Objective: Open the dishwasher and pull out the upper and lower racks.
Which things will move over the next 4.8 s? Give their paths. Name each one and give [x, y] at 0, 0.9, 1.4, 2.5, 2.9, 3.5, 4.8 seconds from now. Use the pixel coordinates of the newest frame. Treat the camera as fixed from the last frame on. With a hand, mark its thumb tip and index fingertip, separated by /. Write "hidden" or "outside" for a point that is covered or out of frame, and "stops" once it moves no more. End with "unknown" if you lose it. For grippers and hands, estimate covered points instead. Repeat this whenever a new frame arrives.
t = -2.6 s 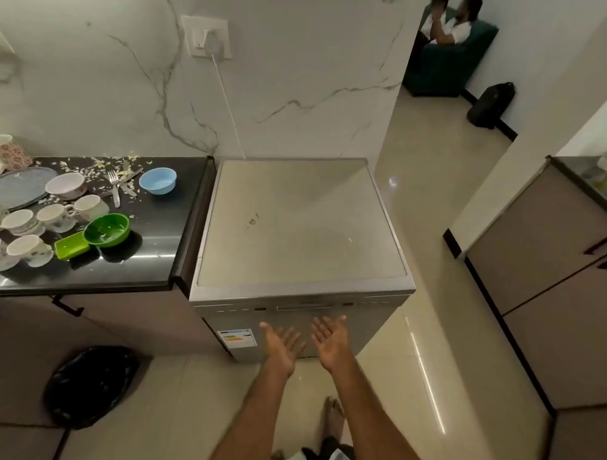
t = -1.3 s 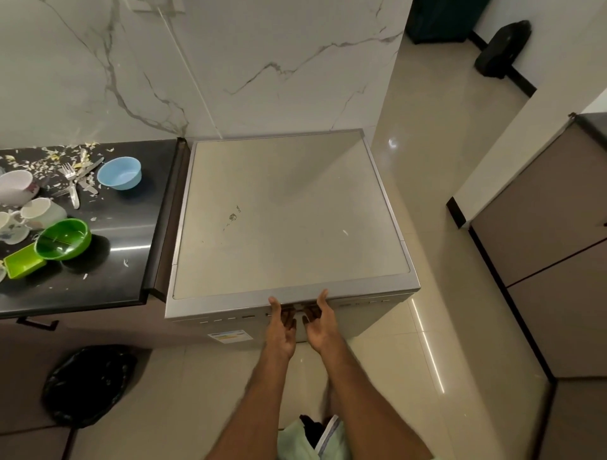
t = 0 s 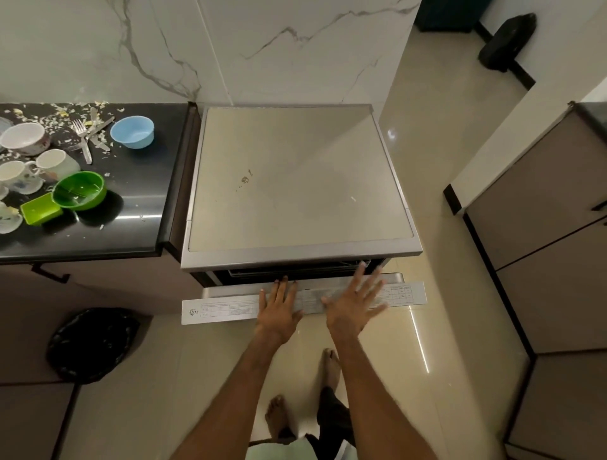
dishwasher door: [303, 296] [304, 362] [308, 384] [303, 378] [304, 375] [304, 387] [304, 387]
lower dishwasher rack: hidden [296, 282] [296, 282] [296, 282] [296, 282] [296, 282] [298, 297]
left hand: [302, 307]/[292, 279] [300, 408]/[287, 372] [311, 454]/[289, 412] outside outside [304, 393]/[300, 375] [284, 340]/[282, 321]
right hand: [318, 297]/[364, 268] [321, 402]/[319, 380] [324, 430]/[324, 420] outside outside [308, 403]/[306, 386] [326, 337]/[320, 326]

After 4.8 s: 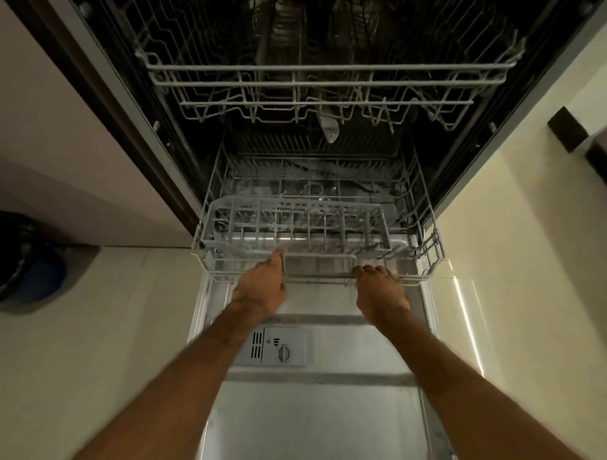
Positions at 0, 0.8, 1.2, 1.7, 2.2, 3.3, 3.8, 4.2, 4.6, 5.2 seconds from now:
lower dishwasher rack: [318, 218] [319, 284] [320, 318] [321, 321] [318, 361] stops
upper dishwasher rack: [327, 62] [327, 62] [327, 62] [327, 62] [327, 62] [322, 67] [324, 95] [328, 109] [335, 127] [338, 175]
left hand: [281, 281]/[281, 246] [250, 421]/[273, 397] outside outside [261, 359]/[294, 311] [295, 146]/[284, 88] [289, 233]/[279, 156] [281, 332]/[281, 231] [283, 387]/[282, 284] outside/[263, 411]
right hand: [370, 284]/[358, 266] [383, 431]/[370, 419] outside outside [408, 395]/[384, 350] [359, 104]/[355, 80] [374, 170]/[366, 171] [401, 251]/[380, 225] [425, 303]/[411, 294] outside/[447, 436]

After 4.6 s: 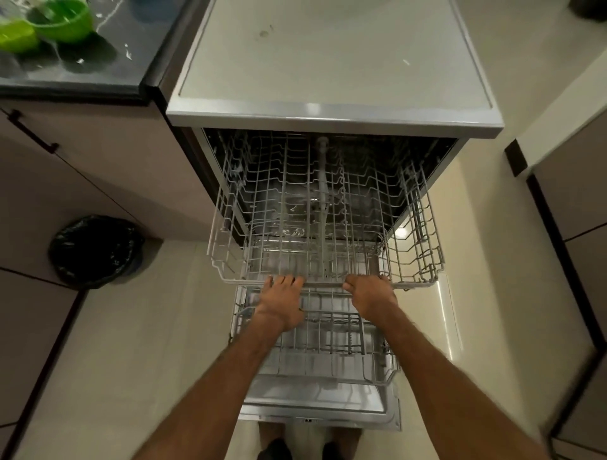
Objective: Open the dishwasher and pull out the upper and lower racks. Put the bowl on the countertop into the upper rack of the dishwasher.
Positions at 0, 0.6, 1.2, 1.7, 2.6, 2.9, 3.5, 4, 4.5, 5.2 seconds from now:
upper dishwasher rack: [324, 213] [322, 236] [322, 255] [320, 264] [320, 257] [323, 261] [321, 267] [183, 144] stops
left hand: [303, 309]/[302, 276] [281, 326]/[296, 316] [281, 367]/[300, 355] [270, 379]/[292, 359] [272, 361]/[289, 343] [278, 372]/[296, 353] [282, 390]/[289, 356] [286, 371]/[287, 346] [227, 365]/[233, 360] outside
right hand: [350, 285]/[349, 281] [360, 330]/[352, 324] [366, 370]/[356, 360] [362, 383]/[346, 368] [360, 367]/[344, 354] [368, 374]/[357, 366] [341, 381]/[346, 371] [333, 360]/[347, 356] [250, 358]/[252, 347] [36, 295]/[52, 292]

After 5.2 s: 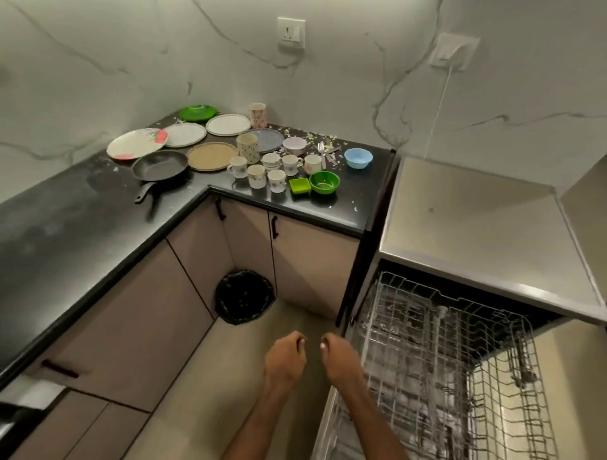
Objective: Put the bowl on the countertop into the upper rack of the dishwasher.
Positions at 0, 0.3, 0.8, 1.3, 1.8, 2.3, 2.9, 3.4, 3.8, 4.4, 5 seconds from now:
round green bowl: [324, 182] [324, 182] [324, 182] [325, 180] [332, 167] [338, 171] [322, 168] [324, 186] [351, 189] [437, 266] [499, 354]
left hand: [300, 339]/[302, 341] [285, 312]/[286, 305] [298, 230]/[296, 223] [311, 193]/[312, 189] [323, 173]/[323, 178] [326, 159]/[333, 165] [314, 153]/[322, 161] [322, 169]/[328, 178] [342, 173]/[351, 183] [438, 252]/[441, 257] [511, 322]/[539, 305]
right hand: [322, 344]/[321, 344] [302, 304]/[302, 302] [311, 206]/[311, 204] [316, 187]/[318, 183] [334, 166]/[333, 166] [341, 174]/[339, 179] [315, 169]/[314, 173] [321, 169]/[327, 182] [359, 185]/[355, 188] [425, 259]/[457, 266] [480, 331]/[521, 371]

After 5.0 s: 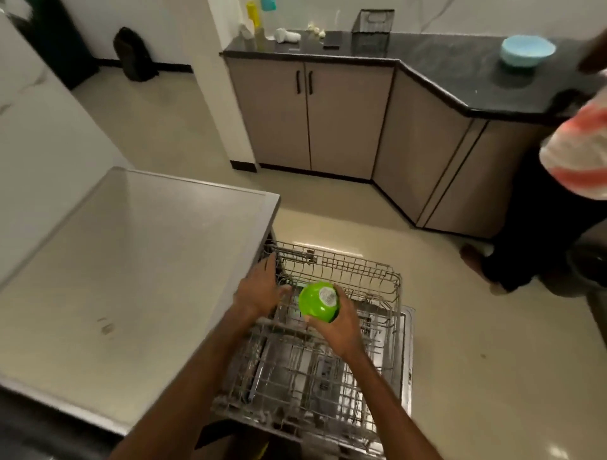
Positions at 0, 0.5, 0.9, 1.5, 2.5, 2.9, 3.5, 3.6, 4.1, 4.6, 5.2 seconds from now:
round green bowl: [319, 302] [342, 292] [354, 287] [353, 285] hidden hidden hidden hidden hidden hidden hidden
left hand: [290, 285]/[271, 251] [286, 247]/[289, 220] [286, 246]/[286, 225] [285, 243]/[284, 224] outside outside outside outside outside outside outside
right hand: [302, 319]/[332, 286] [324, 296]/[354, 281] [338, 286]/[369, 281] [336, 285]/[364, 282] outside/[55, 458] outside outside outside outside outside outside

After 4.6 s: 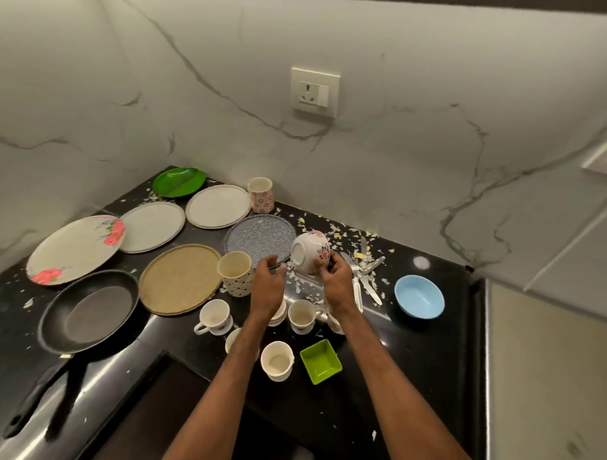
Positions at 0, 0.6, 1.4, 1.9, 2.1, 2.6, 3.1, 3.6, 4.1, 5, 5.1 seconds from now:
white floral bowl: [310, 252] [381, 324] outside outside outside outside outside outside outside hidden hidden
left hand: [284, 265]/[277, 258] [362, 308]/[375, 303] outside outside outside outside outside outside outside [411, 328]/[421, 310] [413, 326]/[420, 321]
right hand: [314, 258]/[315, 254] [375, 354]/[394, 338] outside outside outside outside outside outside outside [499, 432]/[500, 413] [502, 436]/[501, 420]

